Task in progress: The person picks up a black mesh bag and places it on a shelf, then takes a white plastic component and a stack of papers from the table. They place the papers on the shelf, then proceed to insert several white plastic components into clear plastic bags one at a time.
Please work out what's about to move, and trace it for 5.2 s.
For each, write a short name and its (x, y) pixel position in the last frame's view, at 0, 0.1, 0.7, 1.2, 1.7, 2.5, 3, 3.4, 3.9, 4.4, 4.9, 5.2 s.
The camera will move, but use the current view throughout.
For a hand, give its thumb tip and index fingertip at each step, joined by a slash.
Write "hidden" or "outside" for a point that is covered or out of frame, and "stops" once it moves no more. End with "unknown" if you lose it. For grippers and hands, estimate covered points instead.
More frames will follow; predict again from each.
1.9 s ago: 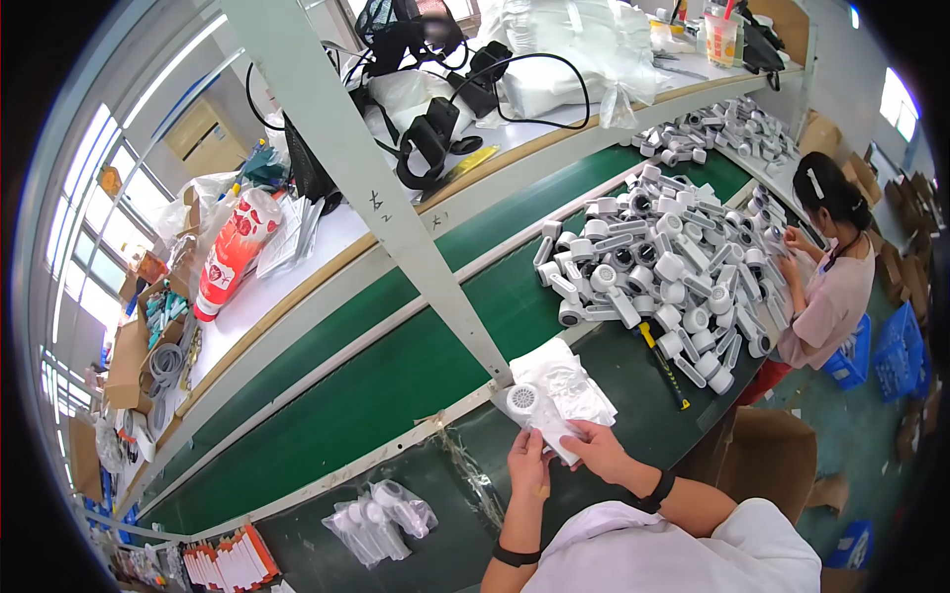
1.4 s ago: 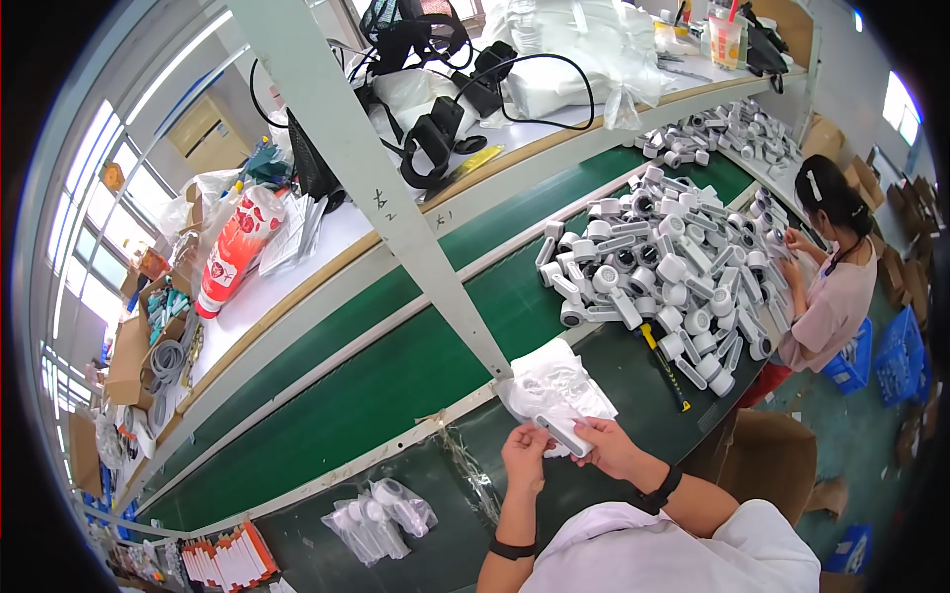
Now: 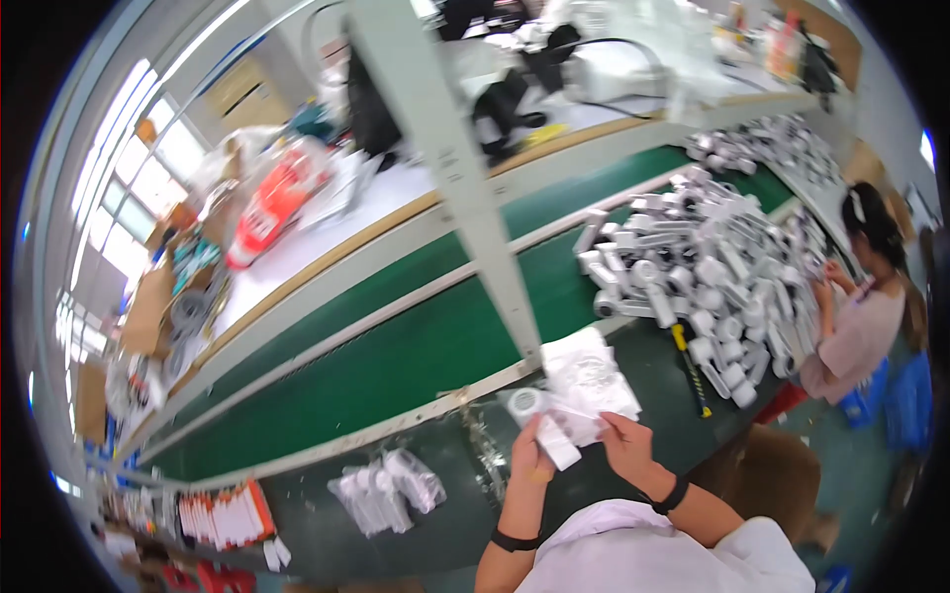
white handheld fan: (543, 428) (551, 423) (430, 466) (430, 476) stops
clear plastic bag: (546, 415) (557, 415) (430, 461) (432, 474) stops
white handheld fan: (708, 365) (708, 365) (708, 365) (708, 365) (709, 363) (700, 392) (700, 398) (636, 401) (644, 389) (633, 417) (617, 432) (615, 424)
clear plastic bag: hidden hidden hidden hidden hidden hidden (598, 400) (605, 406) (600, 408) (585, 415) (594, 409) (586, 401)
left hand: (541, 414)/(552, 407) (547, 421)/(552, 413) (444, 479)/(420, 468) (474, 478)/(452, 469) (605, 444)/(601, 429) (593, 429)/(591, 426) (594, 418)/(590, 417) (588, 412)/(587, 408) (570, 415)/(572, 409) (563, 410)/(568, 409) (595, 415)/(598, 412) (602, 416)/(599, 405)
right hand: (606, 424)/(604, 415) (610, 432)/(607, 422) (614, 440)/(610, 436) (671, 394)/(672, 391) (709, 387)/(716, 375) (695, 411)/(707, 399) (680, 419)/(699, 406) (613, 435)/(631, 411) (617, 420)/(630, 401) (631, 447)/(640, 418) (624, 454)/(616, 417) (612, 443)/(613, 409)

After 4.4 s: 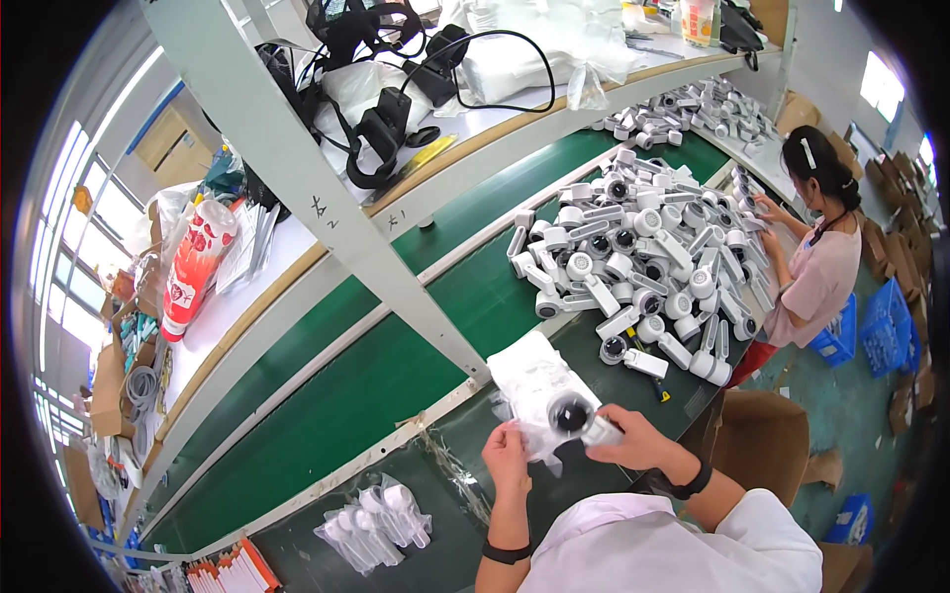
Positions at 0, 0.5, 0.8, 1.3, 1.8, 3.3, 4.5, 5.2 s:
white handheld fan: (583, 421) (571, 439) (568, 430) (565, 435) (543, 427) (519, 444) (407, 485) (407, 485)
clear plastic bag: (534, 428) (540, 421) (530, 414) (531, 420) (519, 418) (515, 441) (410, 484) (410, 484)
left hand: (516, 423)/(522, 421) (547, 424)/(551, 419) (555, 424)/(550, 413) (559, 425)/(551, 414) (554, 431)/(545, 418) (519, 441)/(534, 431) (521, 462)/(509, 450) (562, 432)/(559, 428)
right hand: (591, 448)/(595, 417) (587, 456)/(571, 420) (573, 447)/(566, 413) (571, 460)/(565, 412) (562, 450)/(559, 412) (548, 437)/(543, 432) (640, 377)/(647, 354) (623, 379)/(620, 382)

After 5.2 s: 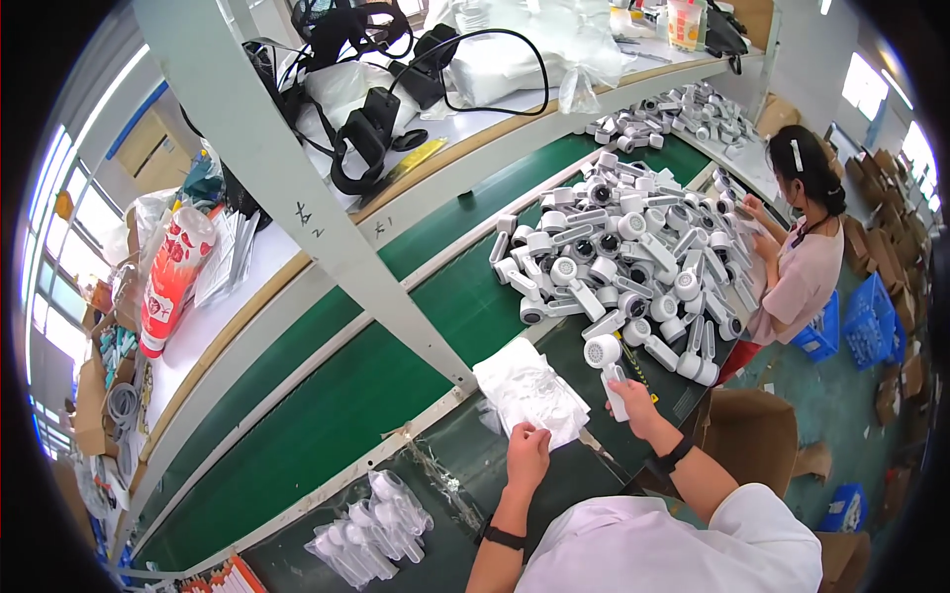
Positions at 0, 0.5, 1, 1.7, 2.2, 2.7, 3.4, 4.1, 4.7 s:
white handheld fan: (609, 371) (607, 390) (602, 393) (578, 394) (600, 394) (593, 461) (585, 441) (560, 415) (505, 444)
clear plastic bag: hidden (529, 409) (535, 410) (541, 412) (550, 416) (563, 417) (557, 411) (553, 414) (509, 432)
left hand: (551, 438)/(548, 434) (547, 445)/(546, 444) (540, 433)/(537, 431) (537, 426)/(538, 422) (539, 425)/(543, 427) (555, 413)/(565, 411) (582, 433)/(584, 421) (537, 431)/(532, 422) (497, 439)/(505, 428)
right hand: (611, 383)/(607, 386) (602, 408)/(600, 406) (596, 417)/(595, 411) (564, 429)/(570, 414) (591, 430)/(594, 419) (613, 470)/(603, 423) (586, 443)/(580, 418) (572, 421)/(564, 411) (569, 445)/(565, 438)

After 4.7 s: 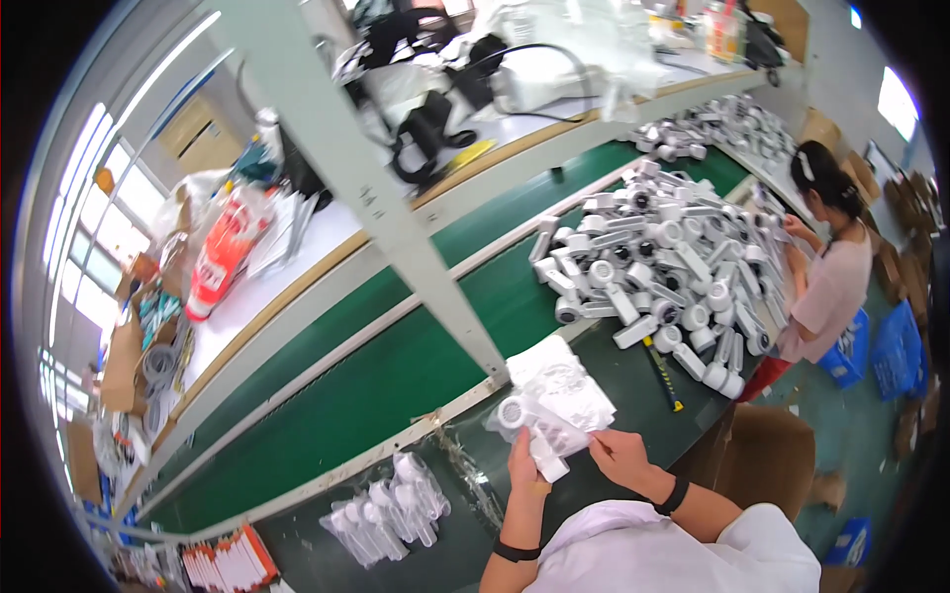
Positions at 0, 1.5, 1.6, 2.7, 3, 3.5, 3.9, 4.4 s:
white handheld fan: (531, 436) (440, 477) stops
clear plastic bag: (537, 423) (443, 476) stops
white handheld fan: (680, 350) (679, 349) (678, 352) (609, 403) (597, 400) (591, 395) (604, 387) (621, 393)
left hand: (525, 430)/(534, 420) (583, 443)/(582, 435) (578, 443)/(577, 436) (569, 427)/(564, 423) (566, 417)/(564, 416) (554, 408)/(554, 406) (548, 411)/(546, 407) (553, 413)/(553, 411)
right hand: (593, 441)/(590, 434) (681, 378)/(691, 351) (681, 378)/(692, 352) (597, 433)/(606, 417) (583, 430)/(602, 406) (579, 420)/(596, 402) (598, 410)/(612, 393) (613, 412)/(628, 398)

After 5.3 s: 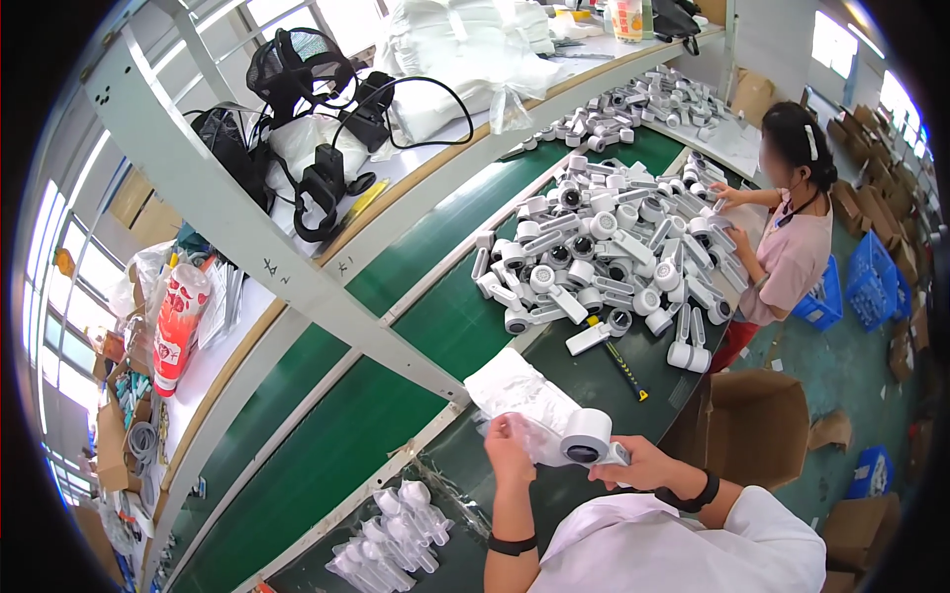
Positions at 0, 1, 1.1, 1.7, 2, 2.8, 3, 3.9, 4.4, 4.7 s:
white handheld fan: (597, 445) (519, 495) (522, 488) (526, 476) (521, 463) (533, 448) (528, 443) (509, 452) (522, 432) (517, 440)
clear plastic bag: (527, 434) (500, 454) (499, 452) (480, 438) (472, 423) (509, 427) (507, 428) (488, 444) (513, 426) (505, 429)
left hand: (515, 416)/(514, 416) (482, 453)/(479, 449) (486, 457)/(483, 452) (505, 464)/(505, 460) (500, 465)/(498, 461) (512, 461)/(507, 456) (506, 459)/(506, 457) (528, 453)/(527, 448) (537, 465)/(527, 453) (503, 450)/(501, 446)
right hand: (594, 475)/(588, 459) (539, 507)/(523, 462) (542, 499)/(524, 450) (541, 488)/(522, 456) (535, 482)/(522, 447) (525, 442)/(524, 445) (526, 440)/(522, 447) (526, 460)/(519, 430) (532, 436)/(523, 423) (528, 434)/(516, 429)

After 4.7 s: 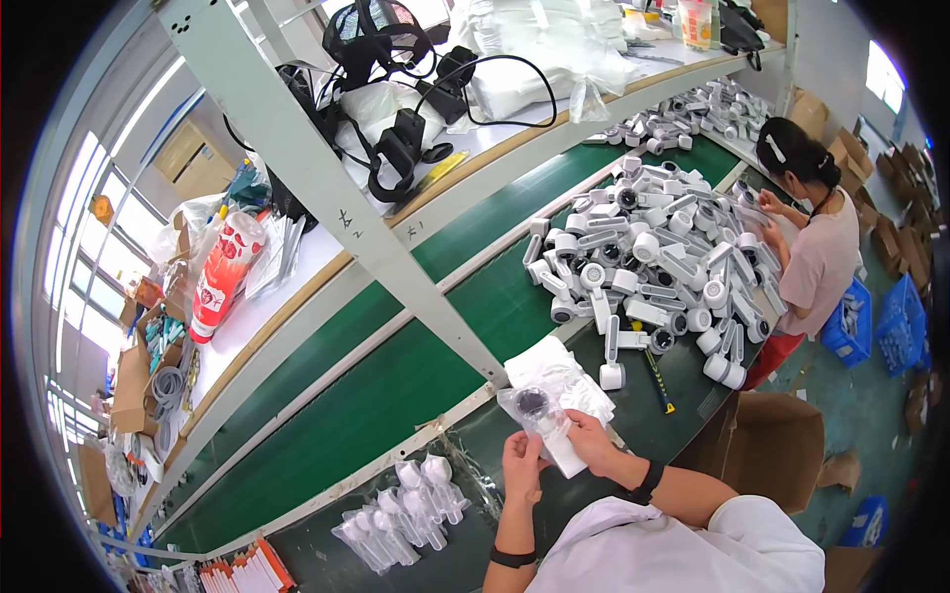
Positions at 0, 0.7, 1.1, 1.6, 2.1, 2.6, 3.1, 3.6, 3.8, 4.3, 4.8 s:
white handheld fan: (549, 427) (542, 448) (524, 444) (520, 432) (477, 453) (459, 471) stops
clear plastic bag: (539, 415) (535, 423) (521, 428) (521, 424) (479, 450) (462, 469) stops
white handheld fan: (612, 359) (612, 359) (612, 359) (612, 359) (612, 359) (612, 359) (613, 364) (637, 364) (630, 391) (626, 402) (622, 404)
left hand: (534, 436)/(532, 432) (531, 436)/(551, 436) (514, 436)/(528, 430) (519, 436)/(519, 425) (487, 462)/(469, 465) (469, 489)/(443, 489) (584, 446)/(581, 435) (579, 439)/(576, 436) (574, 440)/(572, 440) (570, 433)/(563, 429) (568, 433)/(564, 430)
right hand: (562, 423)/(550, 416) (559, 423)/(559, 420) (566, 442)/(564, 437) (557, 429)/(563, 421) (571, 450)/(568, 445) (617, 401)/(619, 391) (617, 360)/(613, 352) (636, 373)/(639, 364) (631, 394)/(630, 390) (621, 411)/(623, 402) (615, 418)/(619, 406)

